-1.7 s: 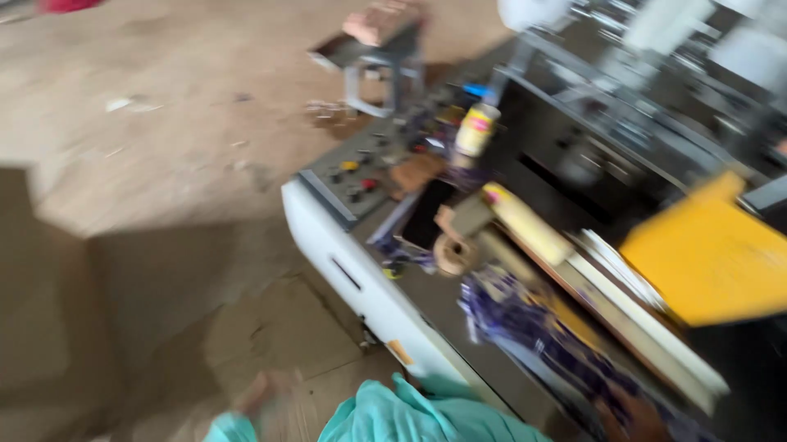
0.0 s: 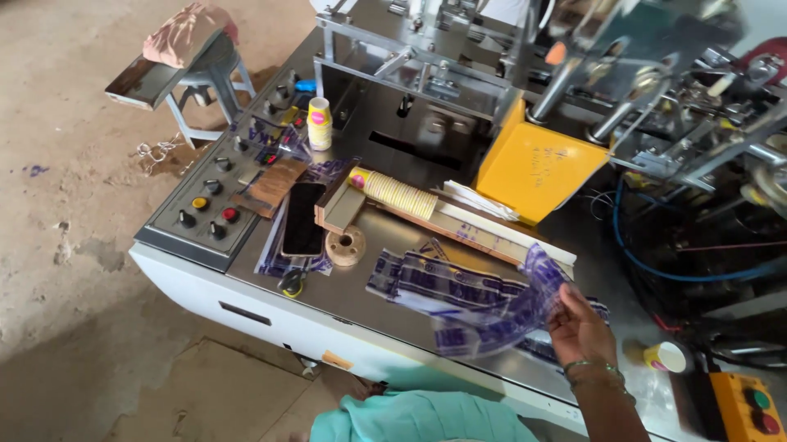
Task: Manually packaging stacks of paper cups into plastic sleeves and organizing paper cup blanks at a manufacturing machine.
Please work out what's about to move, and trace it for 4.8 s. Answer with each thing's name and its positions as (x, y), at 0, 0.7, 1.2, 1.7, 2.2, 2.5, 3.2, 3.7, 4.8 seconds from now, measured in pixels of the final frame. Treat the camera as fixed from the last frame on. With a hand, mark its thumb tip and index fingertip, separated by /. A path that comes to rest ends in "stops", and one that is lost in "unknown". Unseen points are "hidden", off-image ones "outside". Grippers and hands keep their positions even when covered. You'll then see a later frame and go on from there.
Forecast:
clear plastic sleeve with purple print: (510, 313) (435, 322) (383, 309) (337, 281) (404, 290) (431, 277) (484, 278) (507, 293) (500, 281)
left hand: (313, 415)/(311, 402) (359, 253)/(366, 257) (372, 252)/(380, 259) (331, 241)/(337, 250) (414, 265)/(417, 271) (391, 282)/(391, 276) (387, 224)/(381, 231) (401, 236)/(392, 244) (441, 244)/(426, 246)
right hand: (567, 291)/(567, 285) (620, 320)/(627, 298) (439, 287)/(444, 273) (609, 301)/(613, 294) (522, 258)/(555, 230) (476, 274)/(490, 277) (596, 313)/(606, 322) (615, 335)/(630, 345) (573, 319)/(584, 316)

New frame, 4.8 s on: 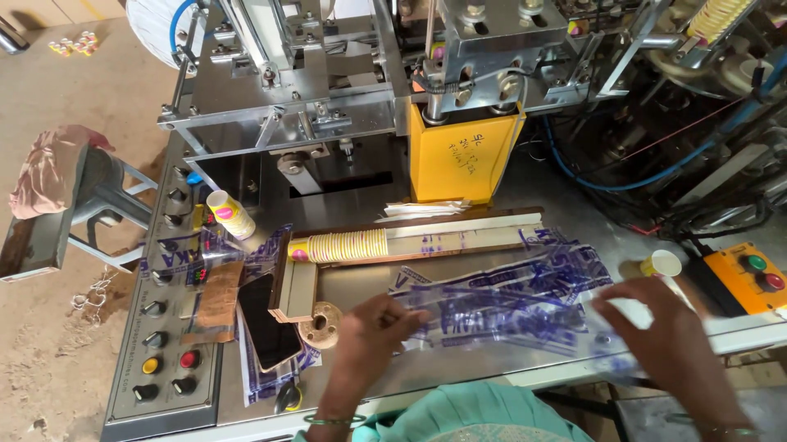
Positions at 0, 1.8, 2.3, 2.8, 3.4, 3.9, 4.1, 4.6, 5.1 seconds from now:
clear plastic sleeve with purple print: (504, 319) hidden hidden (371, 290) (387, 276) (375, 296) (398, 304) (436, 279) (359, 292)
stack of yellow paper cups: (338, 247) (338, 247) (338, 247) (338, 247) (338, 247) (338, 247) (338, 247) (362, 242) (362, 245)
stack of yellow paper cups: (719, 18) outside outside outside (450, 226) (448, 221) (462, 216) (475, 203) (493, 201)
right hand: (594, 316)/(601, 304) outside outside (654, 44)/(675, 10) (432, 240)/(430, 240) (478, 226)/(475, 204) (451, 235)/(448, 208) (441, 231)/(439, 203) (417, 236)/(408, 204)

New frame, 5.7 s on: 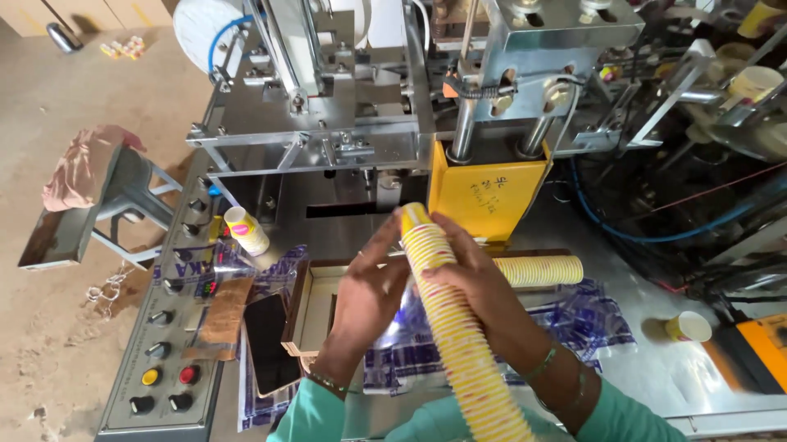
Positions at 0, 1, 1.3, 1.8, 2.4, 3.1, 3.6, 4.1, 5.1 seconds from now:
clear plastic sleeve with purple print: (400, 325) (482, 360) (415, 383) (464, 405) (547, 383) (432, 384) (459, 388) (440, 406) hidden
stack of yellow paper cups: (457, 331) (455, 421) (407, 386) (455, 400) (568, 410) (427, 412) (466, 409) (438, 420) hidden
left hand: (407, 267)/(411, 256) (480, 428)/(473, 419) outside/(529, 433) (471, 424)/(457, 356) (456, 323)/(475, 303) (454, 365)/(451, 338) (442, 348)/(444, 330) (447, 364)/(443, 367) outside
right hand: (430, 283)/(427, 225) (511, 431)/(487, 392) (465, 392)/(444, 342) (472, 407)/(475, 426) (523, 283)/(501, 278) (470, 339)/(465, 341) (459, 343)/(450, 310) (464, 339)/(456, 325) unknown

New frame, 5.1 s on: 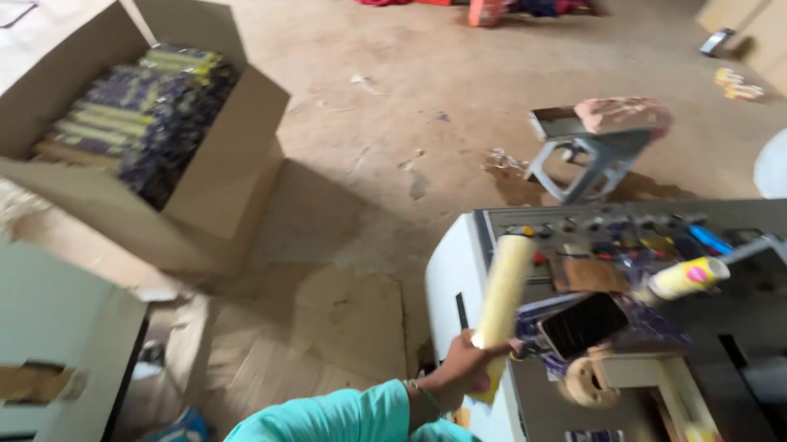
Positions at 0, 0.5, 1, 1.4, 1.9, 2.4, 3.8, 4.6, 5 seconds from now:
left hand: (512, 348)/(500, 347) (232, 99)/(205, 100) (535, 360)/(544, 352) outside outside outside outside outside outside

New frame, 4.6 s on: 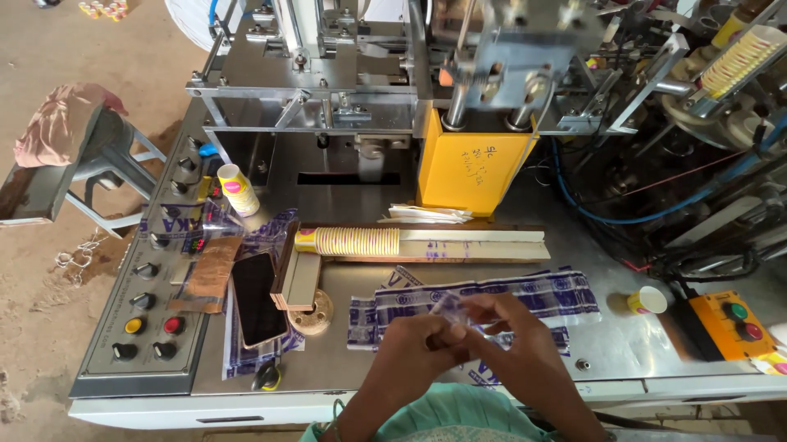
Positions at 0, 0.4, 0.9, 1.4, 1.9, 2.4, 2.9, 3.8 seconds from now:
clear plastic sleeve with purple print: (461, 331) (474, 347) (465, 324) (460, 339) (471, 333) (470, 332) (459, 313) (466, 346)
left hand: (470, 352)/(455, 348) (461, 351)/(446, 351) (466, 346)/(438, 348) (462, 341)/(437, 341) (460, 342)/(431, 344) (463, 340)/(440, 341) (426, 301)/(425, 293) (463, 325)/(466, 308)
right hand: (462, 325)/(471, 305) (479, 318)/(483, 321) (462, 329)/(464, 328) (461, 323)/(467, 324) (477, 317)/(484, 322) (473, 328)/(481, 328) (476, 336)/(487, 335) (477, 325)/(474, 319)

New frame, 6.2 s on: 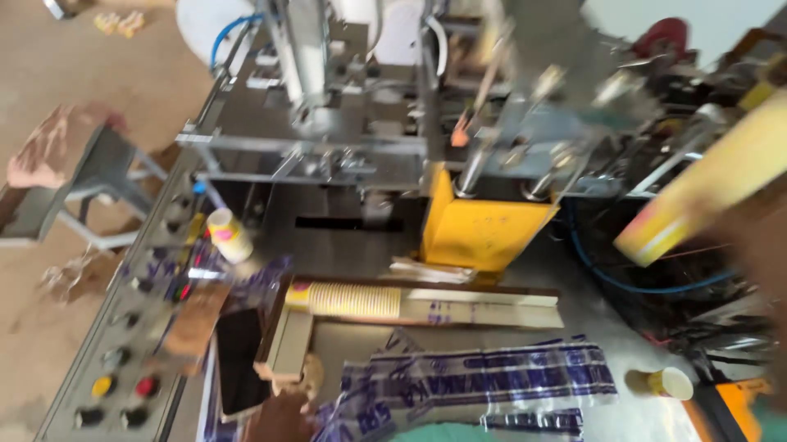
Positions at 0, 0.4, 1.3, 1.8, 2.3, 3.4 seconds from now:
stack of yellow paper cups: (344, 297) (344, 297) (355, 300) (356, 302) (430, 372) (431, 413)
clear plastic sleeve with purple print: (363, 411) (387, 407) (370, 374) (372, 372) (381, 375) (402, 293)
stack of yellow paper cups: (701, 190) (437, 310) (444, 307) (469, 307) (486, 312) (486, 312)
left hand: (306, 430)/(306, 407) (355, 413)/(354, 401) (425, 359)/(424, 364) (337, 328)/(322, 339) (378, 327)/(378, 329) (396, 314)/(411, 298)
right hand: (628, 238)/(723, 177) (473, 319)/(467, 315) (445, 326)/(445, 292) (431, 325)/(430, 285) (420, 356)/(414, 294) (424, 370)/(415, 333)

